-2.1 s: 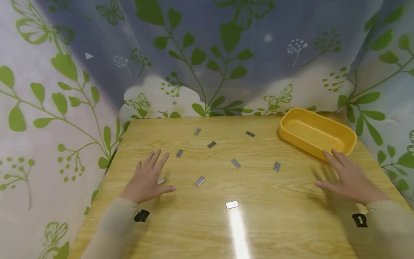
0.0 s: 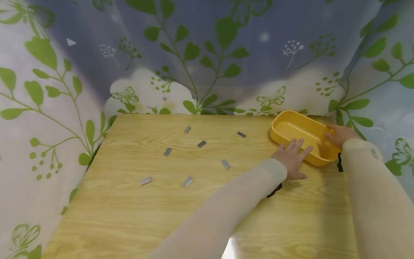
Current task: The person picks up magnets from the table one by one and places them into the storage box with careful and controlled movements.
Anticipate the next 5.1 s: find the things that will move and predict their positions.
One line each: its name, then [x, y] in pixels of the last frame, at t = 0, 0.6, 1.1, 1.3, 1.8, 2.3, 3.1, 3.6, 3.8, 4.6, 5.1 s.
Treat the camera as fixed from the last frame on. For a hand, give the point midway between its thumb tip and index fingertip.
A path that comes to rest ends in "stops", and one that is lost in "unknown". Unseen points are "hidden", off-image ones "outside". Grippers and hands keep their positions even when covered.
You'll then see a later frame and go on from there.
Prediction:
yellow plastic storage box: [305, 137] [305, 137] [303, 142] [301, 146] [301, 148] [300, 153] [300, 163] [298, 168] [296, 171] [292, 177] [291, 177]
left hand: [306, 161] [301, 158] [295, 159] [291, 158] [285, 156] [278, 156] [280, 169] [277, 171] [274, 174] [266, 181] [266, 187]

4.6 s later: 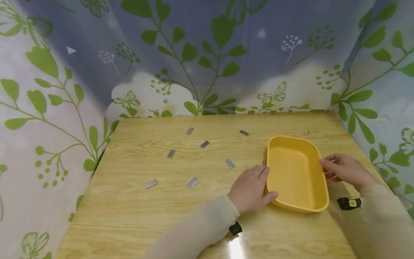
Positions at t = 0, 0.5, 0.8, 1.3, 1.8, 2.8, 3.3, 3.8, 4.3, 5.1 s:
left hand: [270, 178] [271, 185] [271, 185] [272, 186] [260, 167] [259, 162] stops

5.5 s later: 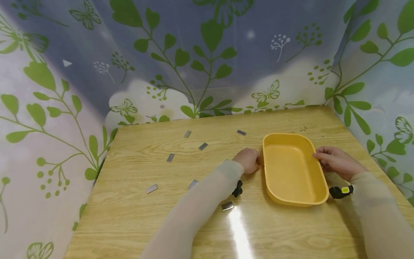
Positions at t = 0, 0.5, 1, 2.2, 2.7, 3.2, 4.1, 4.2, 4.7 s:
left hand: [256, 163] [253, 163] [253, 161] [296, 162] unknown

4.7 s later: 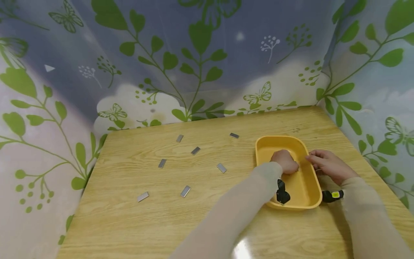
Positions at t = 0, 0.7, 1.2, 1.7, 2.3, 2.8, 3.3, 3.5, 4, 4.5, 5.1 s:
yellow plastic storage box: [288, 172] [288, 172] [287, 171] [283, 170] [275, 172] [268, 173] [262, 173] stops
small silver rectangular magnet: [287, 168] [274, 171] stops
left hand: [290, 165] [280, 165] [264, 181] unknown
right hand: [300, 156] [305, 149] [301, 153] [296, 153] [287, 152] [283, 156] [280, 159] [279, 159] [281, 141] [276, 143] [276, 144]

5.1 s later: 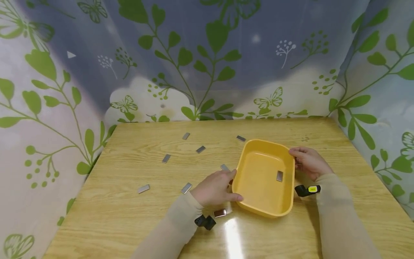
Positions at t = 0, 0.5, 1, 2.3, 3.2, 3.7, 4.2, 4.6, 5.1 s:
left hand: [240, 182] [238, 180] [224, 181] [221, 208] [221, 209] [222, 205] stops

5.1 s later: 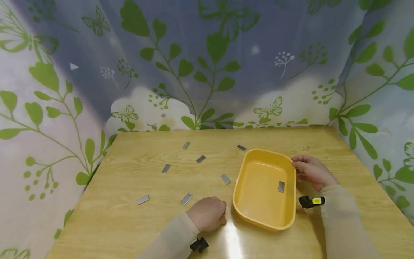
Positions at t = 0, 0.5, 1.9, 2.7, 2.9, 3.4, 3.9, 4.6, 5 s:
small silver rectangular magnet: hidden hidden hidden [240, 191] [249, 187] [263, 178] [277, 169] hidden hidden
left hand: [223, 214] [222, 214] [216, 218] [237, 190] [246, 186] [260, 179] [274, 169] [271, 170] [266, 168]

